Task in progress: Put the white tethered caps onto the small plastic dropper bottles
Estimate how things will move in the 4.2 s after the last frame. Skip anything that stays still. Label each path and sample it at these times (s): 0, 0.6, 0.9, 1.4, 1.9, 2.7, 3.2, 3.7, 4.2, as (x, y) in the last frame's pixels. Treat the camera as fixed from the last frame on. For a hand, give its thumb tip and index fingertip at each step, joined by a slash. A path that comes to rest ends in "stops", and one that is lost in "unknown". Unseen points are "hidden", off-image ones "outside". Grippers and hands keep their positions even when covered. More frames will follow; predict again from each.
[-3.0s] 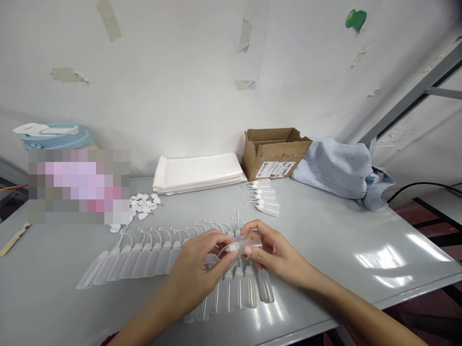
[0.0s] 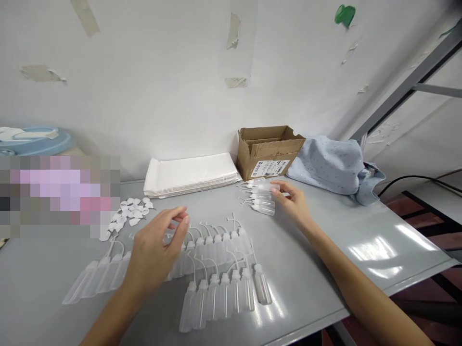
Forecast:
clear dropper bottle: (262, 286) (262, 286) (262, 286) (262, 286) (262, 286) (266, 288) (251, 243) (243, 245) (243, 248)
white needle-tip cap: hidden hidden hidden (159, 209) (158, 215) (169, 214) (223, 246) (227, 241) (229, 242)
left hand: (187, 218)/(187, 211) (135, 213)/(138, 209) (146, 212)/(149, 205) (159, 213)/(162, 205) (159, 216)/(164, 217) (170, 217)/(168, 213) (223, 248)/(222, 236) (228, 244)/(228, 237) (231, 244)/(231, 239)
right hand: (271, 190)/(269, 186) (268, 195)/(267, 189) (272, 192)/(270, 190) (271, 192)/(271, 193) (264, 233)/(260, 241) (270, 306)/(267, 282) (256, 261)/(240, 223) (245, 256)/(229, 233) (244, 255)/(233, 242)

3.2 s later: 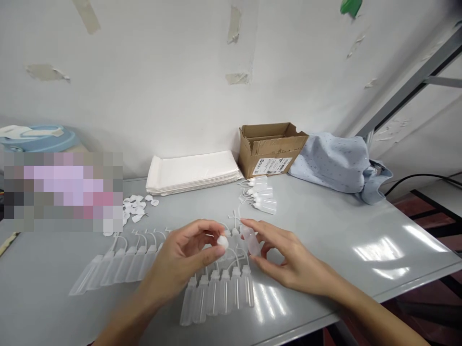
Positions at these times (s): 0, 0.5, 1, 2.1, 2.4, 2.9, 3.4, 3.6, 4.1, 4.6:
clear dropper bottle: (250, 240) (243, 242) (244, 245) (241, 247) (237, 245) stops
left hand: (222, 245)/(222, 232) (228, 241)/(228, 234) (231, 241)/(231, 236) (233, 244)/(234, 246) (226, 238)/(227, 248) (222, 243)/(225, 240) (223, 245)/(228, 242) (224, 244)/(224, 242) (223, 253)/(231, 253) (225, 247)/(226, 243)
right hand: (256, 258)/(240, 220) (245, 253)/(229, 230) (244, 251)/(233, 238) (243, 251)/(231, 245) (237, 247)/(225, 243) (230, 252)/(226, 242) (227, 251)/(227, 241) (230, 252)/(226, 244) (225, 254)/(228, 243) (231, 252)/(227, 244)

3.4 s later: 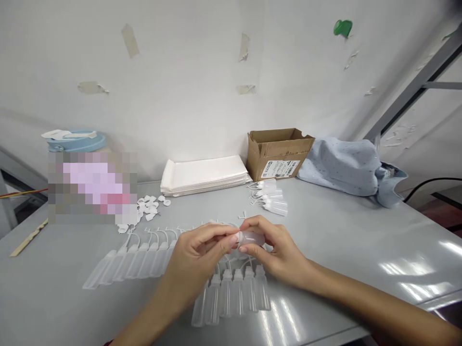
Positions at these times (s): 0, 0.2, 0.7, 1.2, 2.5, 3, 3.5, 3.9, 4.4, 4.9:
clear dropper bottle: (252, 238) (251, 241) (252, 241) (251, 240) (260, 232) (254, 241) (254, 236) (252, 232) (251, 235) (276, 182)
left hand: (238, 236)/(242, 235) (238, 235)/(237, 235) (238, 243)/(246, 245) (239, 239)/(239, 237) (237, 240)/(242, 246) (238, 233)/(237, 259) (239, 239)/(241, 259) (240, 228)/(239, 253) (241, 236)/(238, 261) (149, 199)/(151, 205)
right hand: (241, 244)/(241, 234) (244, 246)/(240, 237) (240, 244)/(241, 236) (245, 246)/(241, 237) (247, 240)/(251, 229) (250, 246)/(244, 238) (246, 236)/(244, 239) (247, 237)/(242, 230) (245, 239)/(240, 241) (278, 182)/(274, 177)

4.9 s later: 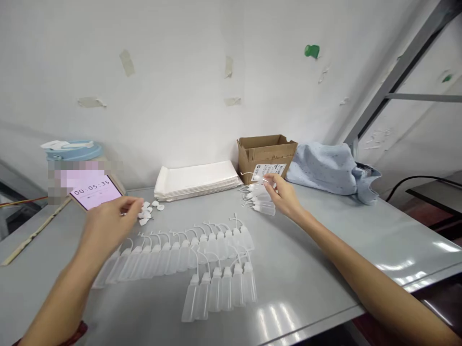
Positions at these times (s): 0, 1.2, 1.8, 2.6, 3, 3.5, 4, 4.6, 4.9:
clear dropper bottle: (249, 284) (249, 284) (249, 285) (245, 264) (237, 250) (235, 243) (234, 236) stops
white needle-tip cap: hidden (147, 217) (156, 211) (199, 236) (219, 230) (216, 228) (218, 229) (221, 236) (222, 234)
left hand: (142, 202)/(144, 208) (147, 222)/(146, 223) (158, 215)/(154, 211) (199, 236)/(202, 228) (216, 231)/(223, 227) (218, 227)/(221, 227) (220, 226)/(222, 229) (222, 230)/(214, 213) (224, 231)/(226, 230)
right hand: (265, 183)/(261, 179) (253, 220)/(251, 226) (246, 308)/(260, 270) (249, 283)/(235, 247) (239, 268)/(224, 235) (241, 257)/(220, 228) (241, 247)/(220, 225) (238, 246)/(225, 230) (238, 244)/(223, 229)

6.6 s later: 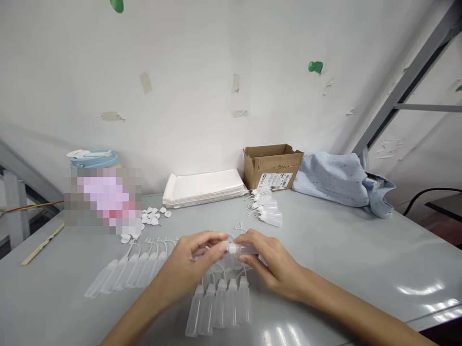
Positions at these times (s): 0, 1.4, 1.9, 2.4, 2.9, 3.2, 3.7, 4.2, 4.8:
clear dropper bottle: (245, 250) (249, 248) (250, 250) (249, 251) (247, 254) (249, 252) (257, 220) (265, 194) (263, 192)
white needle-tip cap: (231, 248) (232, 247) (234, 249) (234, 253) (232, 256) (233, 253) (246, 218) hidden hidden
left hand: (227, 244)/(233, 243) (236, 248)/(241, 248) (235, 248)/(238, 256) (235, 257)/(239, 268) (230, 243)/(229, 261) (234, 253)/(234, 266) (203, 228)/(209, 222) (161, 223)/(176, 213) (171, 218)/(178, 218)
right hand: (242, 255)/(232, 244) (239, 252)/(236, 247) (241, 254)/(236, 245) (239, 255)/(243, 251) (237, 260)/(239, 253) (238, 258)/(241, 251) (252, 224)/(252, 218) (268, 196)/(261, 190) (258, 218)/(253, 221)

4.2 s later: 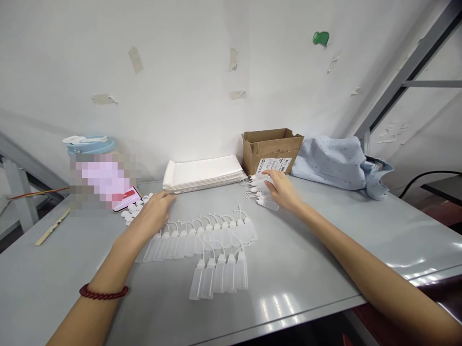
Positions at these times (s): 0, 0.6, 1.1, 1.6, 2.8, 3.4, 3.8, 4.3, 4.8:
clear dropper bottle: (242, 273) (242, 273) (242, 273) (241, 273) (242, 241) (242, 228) (242, 228) (240, 231) (240, 234)
white needle-tip cap: hidden (174, 203) (179, 189) (195, 201) (228, 237) (226, 226) stops
left hand: (163, 209)/(177, 199) (172, 204)/(179, 204) (181, 194)/(180, 190) (197, 204)/(197, 201) (233, 238)/(235, 239) (230, 229)/(231, 225) (230, 234)/(234, 226) (228, 228)/(232, 224) (231, 225)/(233, 227)
right hand: (266, 181)/(260, 176) (256, 201)/(251, 204) (241, 299)/(252, 263) (240, 303)/(253, 260) (245, 262)/(232, 226) (243, 236)/(230, 217) (241, 238)/(231, 217) (238, 242)/(232, 220) (238, 241)/(233, 228)

